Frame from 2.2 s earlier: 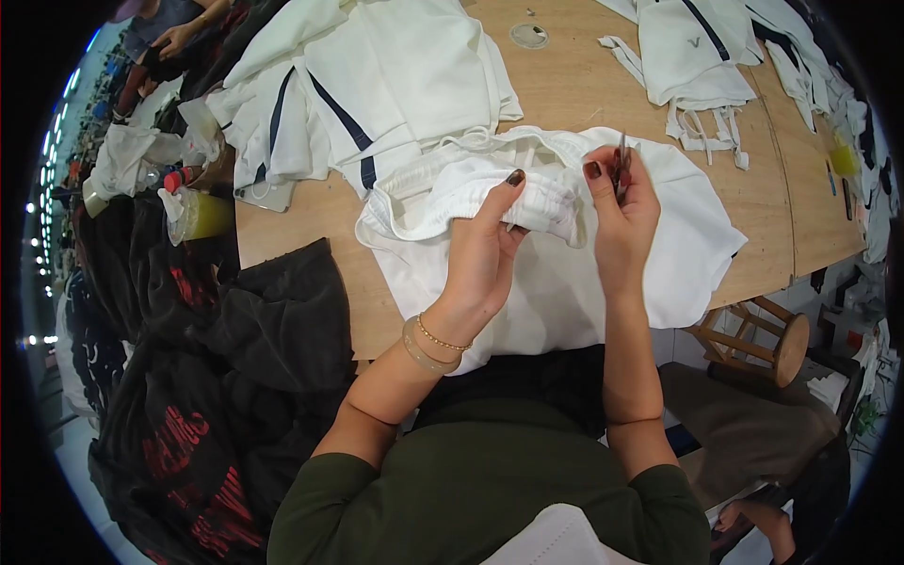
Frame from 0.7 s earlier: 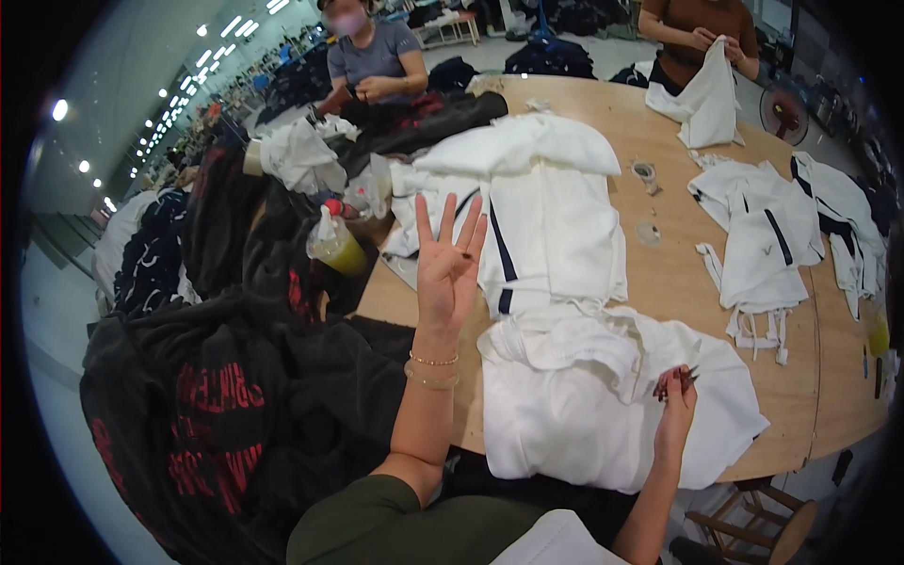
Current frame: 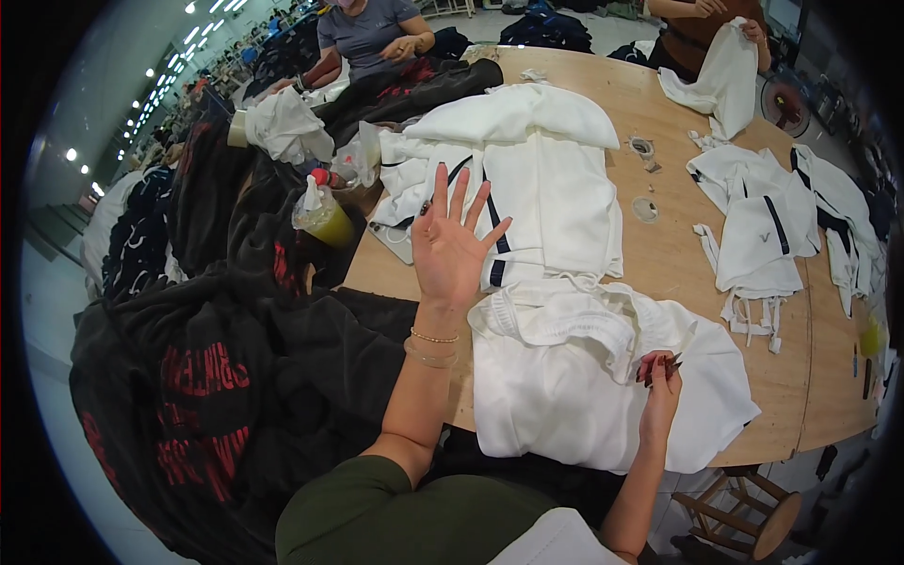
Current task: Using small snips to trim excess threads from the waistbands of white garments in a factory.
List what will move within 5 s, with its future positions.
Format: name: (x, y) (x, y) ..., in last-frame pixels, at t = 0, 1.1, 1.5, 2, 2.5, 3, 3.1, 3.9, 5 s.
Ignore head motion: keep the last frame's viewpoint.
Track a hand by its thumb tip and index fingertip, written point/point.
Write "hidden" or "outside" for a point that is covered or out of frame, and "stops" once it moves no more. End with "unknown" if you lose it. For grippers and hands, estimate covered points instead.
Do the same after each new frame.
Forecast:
white drawstring pants: (586, 370) (586, 370) (586, 370) (596, 367) (586, 383) (588, 369) (590, 370) (583, 391) (586, 395)
small red-handled thread snips: (665, 366) (663, 365) (662, 365) (688, 371) (684, 350) (706, 321) (715, 321) (703, 363) (652, 331)
left hand: (429, 209)/(443, 166) (349, 474)/(661, 459) (410, 532)/(647, 508) (488, 260)/(486, 264) (492, 324)/(476, 314) (483, 274)/(482, 277) (483, 269)/(484, 271) (463, 292)/(467, 296) (570, 327)/(573, 323)
right hand: (661, 355)/(647, 365) (651, 354)/(638, 361) (655, 357)/(641, 365) (674, 360)/(674, 360) (677, 355)/(681, 353) (698, 316)/(700, 319) (699, 324)/(702, 329) (684, 362)/(681, 360) (639, 320)/(648, 324)

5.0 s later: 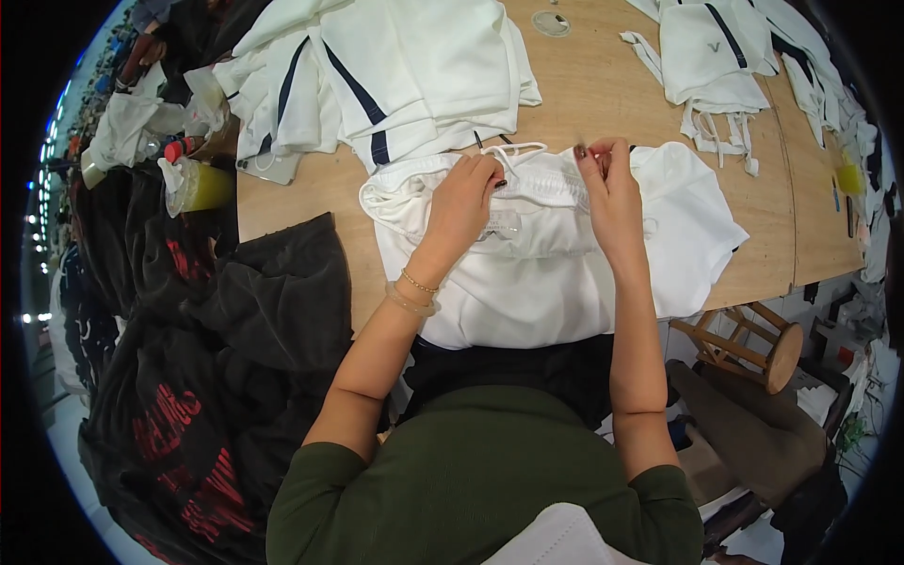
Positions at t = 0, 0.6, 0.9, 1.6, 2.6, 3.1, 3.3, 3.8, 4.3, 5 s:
white drawstring pants: (544, 251) (527, 268) (522, 267) (538, 255) (537, 247) (536, 249) (538, 249) (538, 240) (555, 244) (536, 246)
small red-handled thread snips: (602, 164) (527, 203) (519, 197) (572, 207) (541, 155) (534, 179) (528, 178) (611, 161) (686, 186) (707, 220)
left hand: (495, 181)/(497, 176) (489, 179)/(491, 175) (489, 182)/(492, 175) (511, 190)/(513, 178) (495, 179)/(495, 175) (497, 176)/(495, 172) (497, 177)/(495, 173) (414, 161)/(411, 118) (504, 185)/(501, 182) (309, 168)/(317, 165)
right hand: (580, 154)/(594, 156) (527, 212)/(540, 208) (522, 206)/(530, 202) (564, 215)/(581, 210) (539, 167)/(555, 161) (542, 191)/(551, 178) (535, 188)/(542, 177) (600, 172)/(610, 168) (660, 187)/(663, 188) (684, 212)/(675, 202)

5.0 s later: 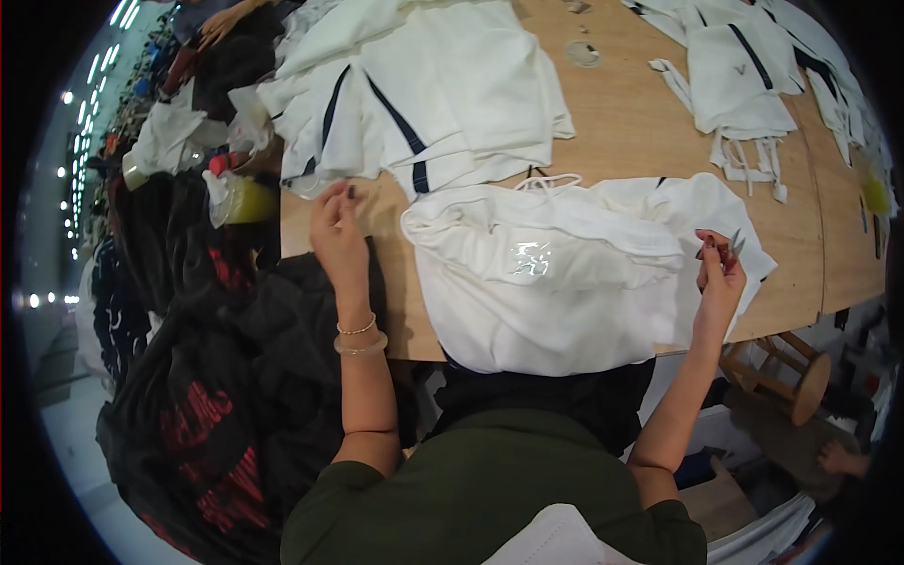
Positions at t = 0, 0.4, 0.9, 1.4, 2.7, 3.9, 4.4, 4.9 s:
small red-handled thread snips: (732, 249) (713, 244) (635, 233) (513, 221) (491, 218) (521, 206) (581, 182) (564, 191)
left hand: (348, 194)/(355, 191) (498, 226)/(484, 200) (461, 211)/(460, 208) (480, 235)/(475, 229) unknown
right hand: (709, 242)/(700, 232) (690, 238)/(681, 228) (640, 227)/(618, 235) (525, 222)/(521, 236) (505, 221)/(515, 225) (533, 207)/(531, 222) (587, 188)/(569, 200) (570, 200)/(554, 205)

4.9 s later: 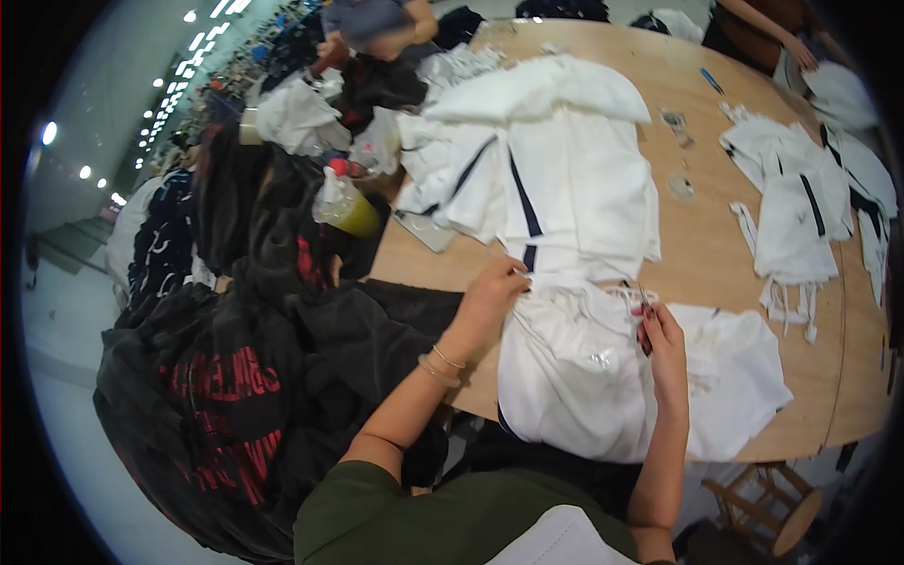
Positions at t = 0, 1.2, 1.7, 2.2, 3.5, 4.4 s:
small red-handled thread snips: (644, 305) (639, 214) (661, 239) (654, 282) (524, 297) (592, 281)
left hand: (520, 289)/(525, 282) (576, 246)/(564, 213) (572, 233)/(560, 212) (498, 288)/(497, 269) (500, 295)/(501, 292) (528, 300)/(519, 294)
right hand: (647, 314)/(633, 315) (636, 219)/(631, 210) (658, 243)/(647, 228) (647, 278)/(643, 280) (533, 300)/(532, 320) (596, 280)/(580, 300)

